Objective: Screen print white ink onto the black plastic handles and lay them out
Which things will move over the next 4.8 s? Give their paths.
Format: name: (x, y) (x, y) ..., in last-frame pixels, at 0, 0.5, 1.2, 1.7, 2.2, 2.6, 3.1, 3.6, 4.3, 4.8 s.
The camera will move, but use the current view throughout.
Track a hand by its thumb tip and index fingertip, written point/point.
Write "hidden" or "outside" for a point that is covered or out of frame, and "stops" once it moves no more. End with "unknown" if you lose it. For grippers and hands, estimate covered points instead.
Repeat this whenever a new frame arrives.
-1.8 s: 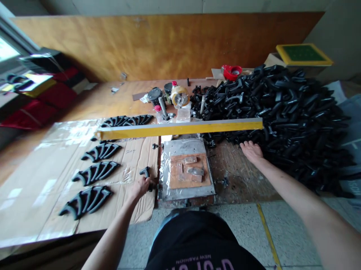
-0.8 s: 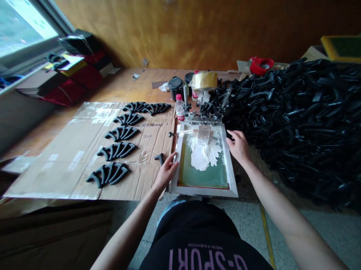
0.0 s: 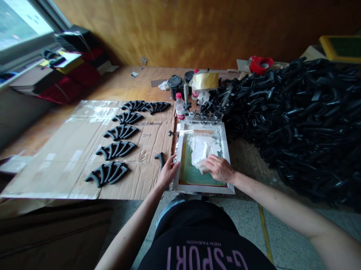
hinged screen printing frame: (203, 157) (220, 128) (192, 115) (192, 115) (205, 157) (203, 156) (203, 156) (227, 115) (213, 115) (213, 115)
wooden squeegee: (206, 165) (214, 104) (214, 104) (214, 104) (214, 104) (205, 156) (208, 156) (207, 101) stops
black plastic handle: hidden (206, 157) (145, 161) (156, 163) stops
black plastic handle: hidden hidden (268, 153) (211, 156) hidden hidden hidden (206, 157) (143, 172) (151, 169)
left hand: (179, 162)/(177, 155) (156, 118)/(171, 121) (156, 161)/(157, 168) (163, 128)/(167, 136) (175, 155)/(177, 151) (179, 161)/(177, 155) (180, 160)/(177, 154) (157, 115)/(173, 116) (147, 167)/(151, 175) (160, 151)/(158, 161)
right hand: (206, 164)/(202, 165) (226, 132)/(228, 135) (269, 152)/(279, 149) (218, 156)/(211, 153) (232, 144)/(227, 140) (204, 156)/(203, 158) (202, 157)/(200, 154) (221, 141)/(224, 142) (267, 173)/(261, 173) (222, 159)/(216, 153)

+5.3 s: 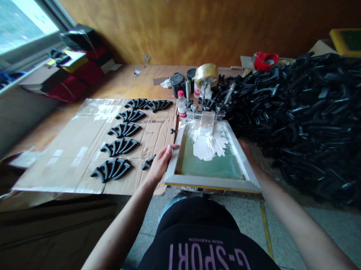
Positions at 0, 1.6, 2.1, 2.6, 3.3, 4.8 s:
hinged screen printing frame: (210, 152) (230, 111) (230, 111) (230, 111) hidden (233, 108)
black plastic handle: hidden (206, 154) (143, 173) (147, 170) stops
black plastic handle: hidden hidden hidden (223, 149) hidden (208, 155)
left hand: (172, 146)/(178, 146) (180, 134)/(188, 137) (149, 168)/(154, 173) unknown
right hand: (231, 143)/(229, 143) (210, 156)/(212, 156) (267, 150)/(261, 148) (227, 152)/(225, 147) (233, 134)/(233, 130) (217, 147)/(220, 147)

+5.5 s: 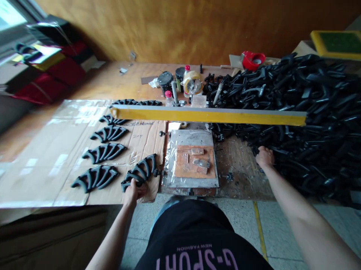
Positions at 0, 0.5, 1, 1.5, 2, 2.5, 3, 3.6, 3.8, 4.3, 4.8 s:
hinged screen printing frame: (208, 116) (208, 116) (208, 116) (208, 116) (208, 116) (208, 116) (208, 116) (208, 116) (208, 116) (207, 136) (196, 157)
wooden squeegee: (199, 101) (199, 101) (199, 101) (199, 101) (199, 101) (199, 101) (199, 101) (199, 101) (199, 101) (199, 101) (196, 136)
black plastic handle: (153, 164) (153, 164) (153, 164) (152, 161) (152, 143) (152, 142) (156, 118) stops
black plastic handle: (147, 167) (147, 167) (147, 167) (145, 166) (147, 148) (146, 144) (149, 118) stops
black plastic handle: (140, 170) (140, 170) (140, 170) (139, 171) (141, 151) (139, 149) (144, 119) stops
black plastic handle: (135, 176) (135, 176) (135, 176) (132, 178) (136, 156) (134, 154) (139, 122) (140, 118) stops
black plastic handle: (129, 184) (129, 184) (129, 183) (127, 186) (133, 165) (131, 162) (135, 126) (136, 121) stops
left hand: (134, 180)/(143, 185) (133, 178)/(143, 185) (137, 178)/(140, 188) (138, 180)/(137, 189) (141, 162)/(143, 167) (133, 161)/(143, 167) (139, 143)/(142, 140) (143, 145)/(145, 144) (139, 141)/(144, 142) (144, 123)/(163, 125) (172, 159)/(168, 151)
right hand: (260, 153)/(258, 150) (204, 158)/(202, 154) (180, 161)/(178, 159) (149, 167)/(151, 165) (151, 151)/(152, 148) (140, 164)/(141, 155) (140, 129)/(145, 125) (136, 133)/(137, 127) (157, 149)/(156, 143) (204, 161)/(202, 160) (192, 143)/(192, 139)

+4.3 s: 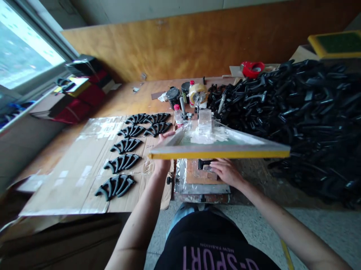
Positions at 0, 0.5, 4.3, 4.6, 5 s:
hinged screen printing frame: (214, 143) (205, 163) (214, 121) (208, 163) (204, 164)
wooden squeegee: (205, 120) (204, 143) hidden (204, 135) (203, 148)
black plastic handle: (206, 163) hidden (161, 174) stops
left hand: (161, 135)/(175, 135) (183, 166)/(179, 159) (160, 136)/(169, 139) (171, 158)/(177, 155) (182, 169)/(179, 162)
right hand: (214, 167)/(211, 165) (201, 150)/(200, 146) (206, 167)/(199, 164) unknown

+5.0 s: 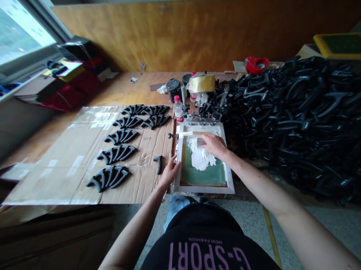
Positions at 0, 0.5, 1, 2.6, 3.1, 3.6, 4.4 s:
hinged screen printing frame: (204, 157) (203, 157) (208, 156) (224, 115) (204, 158) (204, 157) (226, 110)
wooden squeegee: (204, 140) (205, 158) (204, 128) (204, 128) (203, 134) (205, 159) hidden
black plastic handle: hidden hidden hidden (202, 157) hidden hidden (148, 169)
left hand: (180, 162)/(177, 155) (180, 162)/(178, 156) (170, 148)/(175, 147) (159, 114)/(172, 128) (180, 163)/(177, 155) (180, 162)/(178, 157) (156, 114)/(171, 117)
right hand: (202, 145)/(200, 141) (208, 161)/(204, 163) (215, 122)/(216, 112) (202, 157)/(204, 157) (205, 140)/(205, 132) (207, 161)/(204, 162) (217, 144)/(220, 144)

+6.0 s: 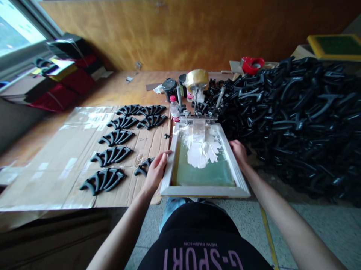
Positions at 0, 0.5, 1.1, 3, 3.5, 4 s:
hinged screen printing frame: (202, 159) (199, 158) (200, 159) (234, 112) (217, 131) (200, 158)
wooden squeegee: (199, 130) (203, 163) (198, 137) (199, 102) (199, 102) (198, 146)
black plastic handle: hidden hidden hidden (223, 144) (202, 158) hidden
left hand: (167, 155)/(171, 152) (176, 164)/(174, 158) (174, 161)/(171, 154) (145, 168)/(146, 179) (148, 127)/(165, 127) (176, 163)/(173, 157)
right hand: (226, 140)/(222, 136) (200, 162)/(200, 164) (195, 144)/(191, 135) (224, 145)/(225, 141) (213, 157)/(209, 153) (199, 149)/(197, 150)

